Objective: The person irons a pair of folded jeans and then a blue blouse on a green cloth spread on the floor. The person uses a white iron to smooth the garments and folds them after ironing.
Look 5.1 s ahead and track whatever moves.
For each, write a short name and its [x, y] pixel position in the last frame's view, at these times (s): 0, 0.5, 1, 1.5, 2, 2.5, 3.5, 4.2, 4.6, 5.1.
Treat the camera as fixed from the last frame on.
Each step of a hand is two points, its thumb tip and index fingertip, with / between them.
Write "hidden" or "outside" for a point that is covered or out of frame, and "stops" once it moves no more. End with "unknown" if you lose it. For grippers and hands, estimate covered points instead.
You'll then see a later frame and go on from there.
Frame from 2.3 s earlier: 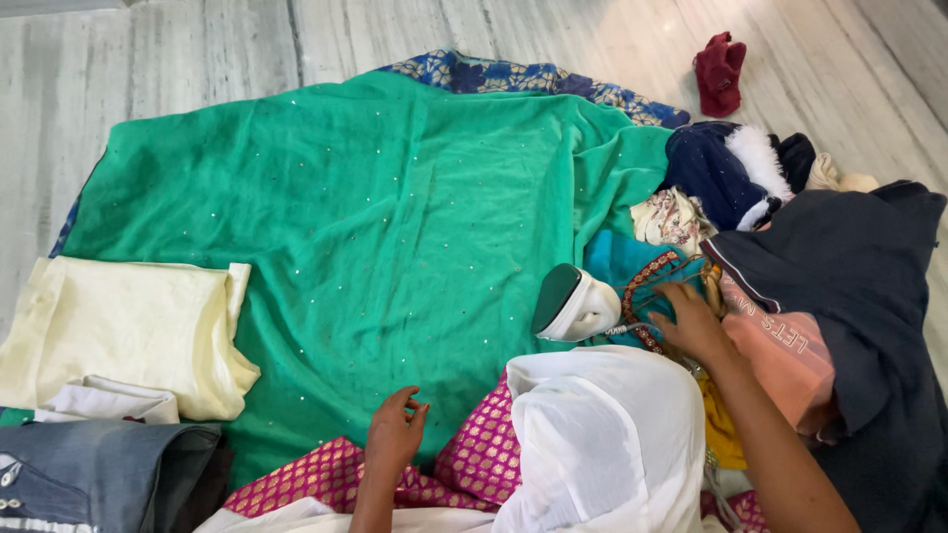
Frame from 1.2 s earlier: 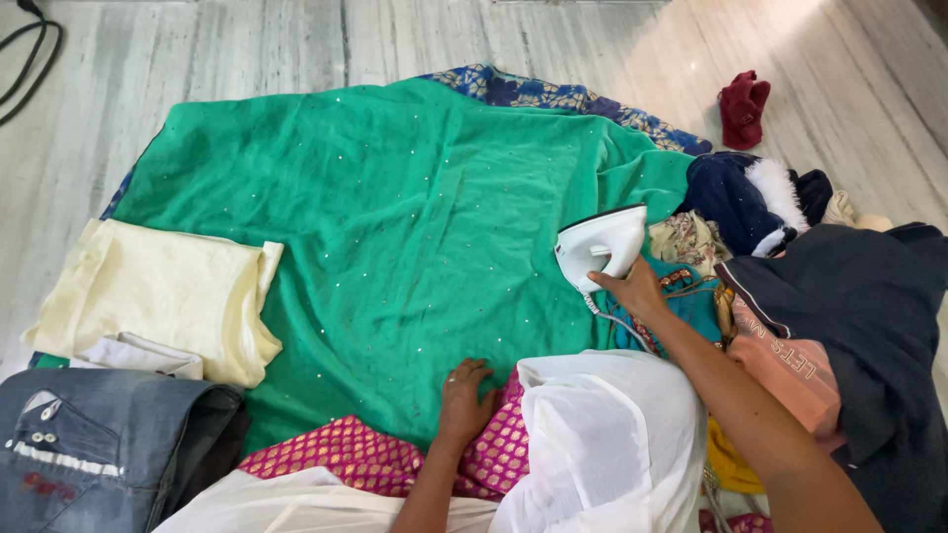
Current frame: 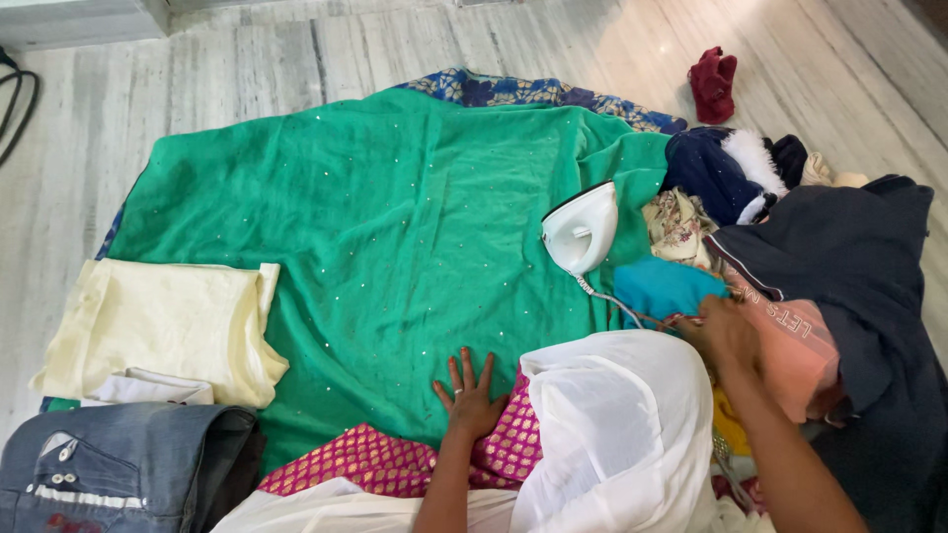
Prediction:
blue blouse with gold cuffs: [667, 292] [899, 203] [318, 342] [307, 349] [356, 311] [544, 357] [628, 404] [453, 358] [444, 403] [444, 404]
left hand: [508, 398]/[488, 354] [516, 392]/[499, 357] [348, 406]/[341, 405] [328, 364]/[288, 362] [239, 355]/[233, 340] [391, 420]/[371, 366] [481, 389]/[476, 387] [275, 395]/[279, 374] [302, 370]/[307, 352] [284, 499]/[303, 474]
right hand: [683, 321]/[705, 314] [877, 278]/[914, 280] [439, 337]/[444, 319] [374, 376]/[363, 352] [426, 280]/[440, 243] [636, 250]/[674, 221] [732, 343]/[773, 320] [601, 284]/[592, 268] [562, 271]/[561, 263] [600, 332]/[589, 301]

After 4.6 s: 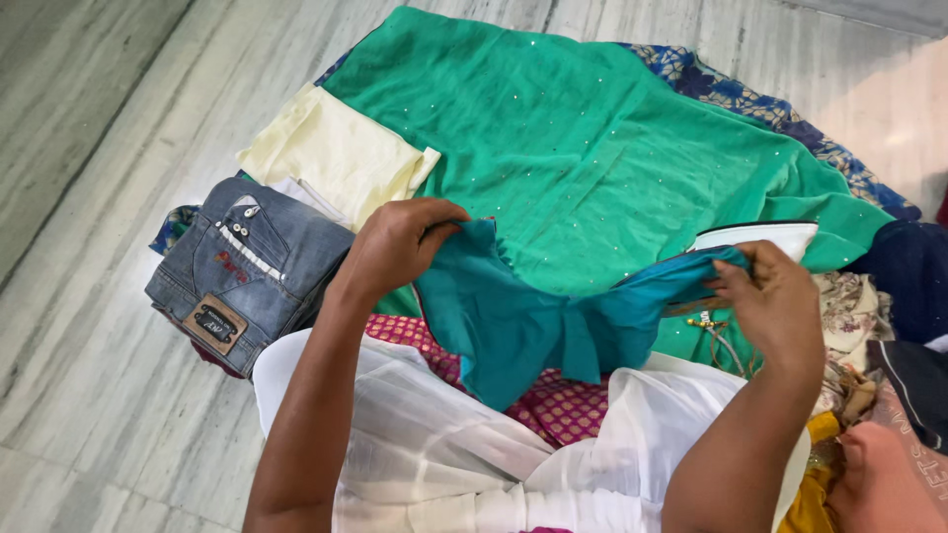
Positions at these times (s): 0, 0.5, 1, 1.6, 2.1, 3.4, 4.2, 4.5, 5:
white clothes iron: [755, 249] [755, 249] [755, 249] [755, 249] [755, 249] [481, 288] [468, 242] [471, 230] [463, 271]
blue blouse with gold cuffs: [555, 318] [575, 293] [528, 250] [541, 263] [526, 261] stops
left hand: [458, 230]/[469, 217] [421, 311]/[445, 298] [454, 178]/[433, 149] [482, 287]/[469, 287] [485, 273]/[476, 265] [426, 248]/[414, 241] [471, 312]/[469, 309] [459, 307]/[452, 301] [469, 324]/[465, 319]
right hand: [717, 261]/[719, 254] [740, 327]/[742, 295] [622, 193]/[645, 168] [602, 304]/[615, 292] [691, 294]/[749, 301] [481, 287]/[500, 257] [480, 233]/[478, 199] [481, 222]/[478, 186] [475, 261]/[470, 222]

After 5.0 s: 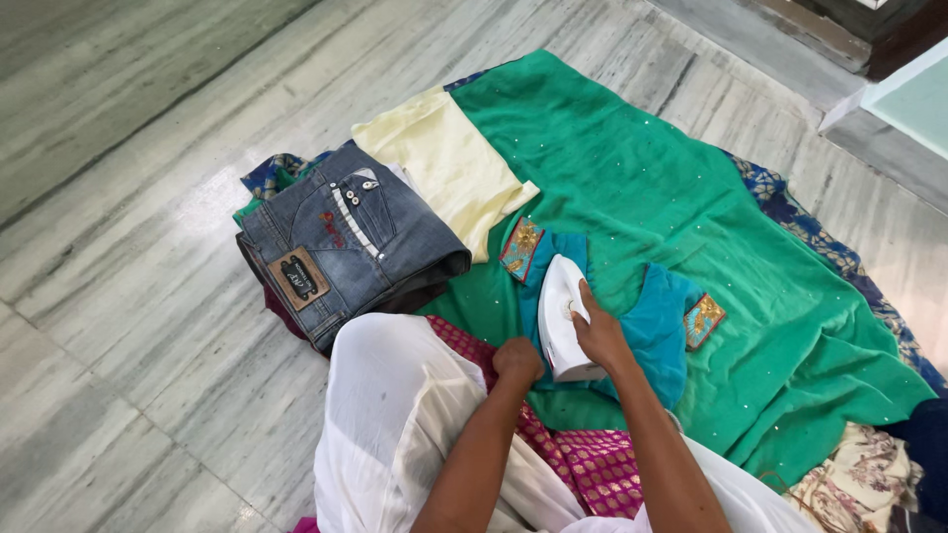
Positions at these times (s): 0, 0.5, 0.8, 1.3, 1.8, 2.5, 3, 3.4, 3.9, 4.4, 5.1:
white clothes iron: [567, 317] [574, 269] [593, 304] [678, 367] [701, 323] [663, 348] [663, 348] [670, 347] [736, 326] [744, 338] [671, 348]
blue blouse with gold cuffs: [615, 326] [615, 326] [615, 326] [615, 326] [615, 326] [615, 326] [618, 333] [626, 344] stops
left hand: [530, 365]/[525, 358] [531, 368]/[529, 370] [528, 363]/[526, 372] [614, 383]/[632, 376] [602, 398]/[605, 398] [602, 401]/[603, 398] [602, 398]/[603, 396] [623, 400]/[618, 394] [606, 409]/[598, 391] [608, 401]/[598, 394] [731, 476]/[745, 470]
right hand: [572, 311]/[583, 274] [577, 264]/[591, 233] [592, 283]/[601, 252] [678, 361]/[705, 333] [692, 308]/[724, 292] [699, 348]/[697, 366] [744, 333]/[766, 339] [650, 376]/[687, 333] [721, 316]/[748, 314] [745, 352]/[754, 332] [669, 364]/[678, 350]

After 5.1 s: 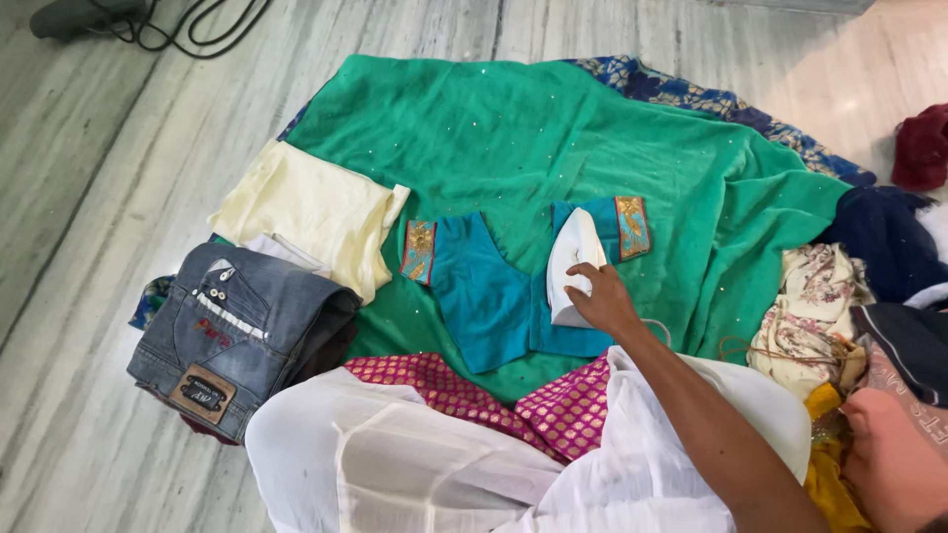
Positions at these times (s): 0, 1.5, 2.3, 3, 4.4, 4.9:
white clothes iron: [578, 268] [592, 266] [576, 263] [593, 277] [733, 208] [712, 233]
left hand: [538, 397]/[538, 389] [554, 422]/[553, 387] [482, 357]/[446, 301] [474, 332]/[448, 312] [473, 306]/[455, 288] [471, 307]/[449, 291]
right hand: [567, 289]/[569, 272] [597, 278]/[593, 262] [583, 291]/[584, 269] [623, 286]/[637, 258] [713, 250]/[726, 238] [694, 278]/[700, 268]

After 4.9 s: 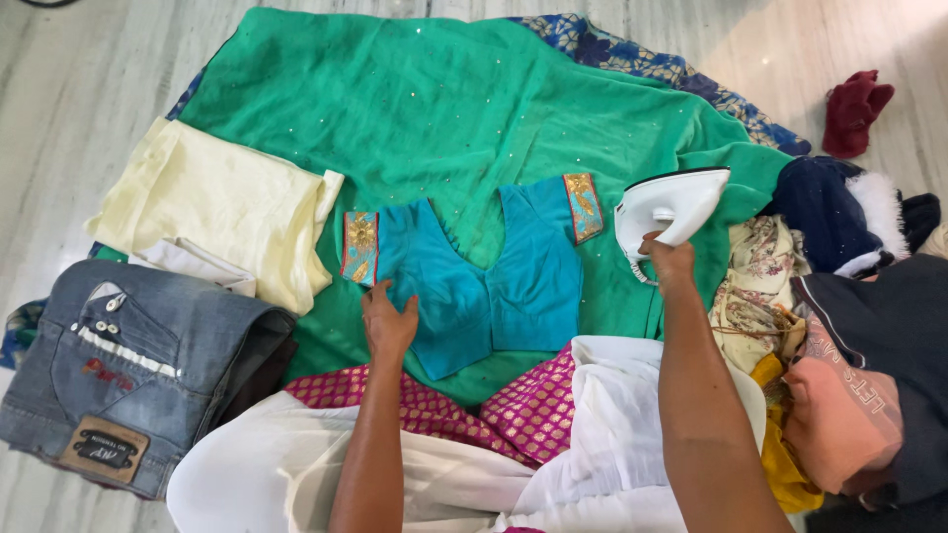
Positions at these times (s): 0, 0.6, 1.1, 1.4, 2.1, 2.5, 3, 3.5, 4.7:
blue blouse with gold cuffs: [483, 284] [483, 284] [483, 284] [471, 284] [489, 290] [465, 306] [464, 311] [457, 310] [540, 367]
left hand: [413, 298]/[386, 281] [407, 298]/[366, 289] [352, 271]/[353, 262] [342, 270]/[351, 262] [411, 269]/[371, 240] [466, 319]/[455, 308] [479, 344]/[476, 295] [478, 345]/[479, 294] [479, 322]/[469, 298]
right hand: [642, 249]/[648, 239] [654, 263]/[686, 247] [583, 237]/[592, 230] [572, 234]/[581, 222] [548, 226]/[558, 206] [505, 299]/[510, 270] [500, 322]/[498, 286] [505, 319]/[497, 286] [664, 274]/[668, 234]

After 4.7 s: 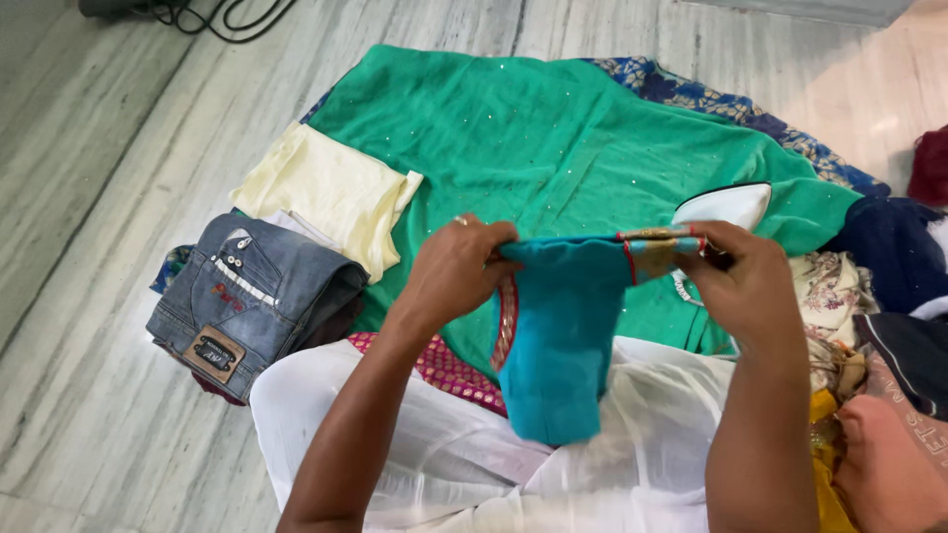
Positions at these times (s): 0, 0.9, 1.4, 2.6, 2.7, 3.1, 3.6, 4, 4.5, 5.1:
white clothes iron: [720, 218] [720, 218] [720, 218] [720, 218] [720, 218] [720, 218] [720, 218] [720, 218] [712, 238] [714, 243]
blue blouse with gold cuffs: [563, 318] [516, 288] [510, 283] [516, 283] stops
left hand: [516, 265]/[510, 243] [504, 360]/[507, 356] [500, 304]/[502, 287] [521, 267]/[521, 239] [526, 273]/[525, 245] [530, 282]/[525, 242] [522, 270]/[525, 245] [518, 323]/[523, 311] [519, 351]/[538, 324] [533, 357]/[540, 352]
right hand: [680, 259]/[684, 224] [590, 336]/[581, 335] [551, 333]/[529, 301] [561, 294]/[566, 283] [562, 301]/[569, 297] [569, 304]/[580, 305] [590, 327]/[606, 313] [631, 301]/[640, 314] [683, 260]/[708, 258] [580, 342]/[597, 339]

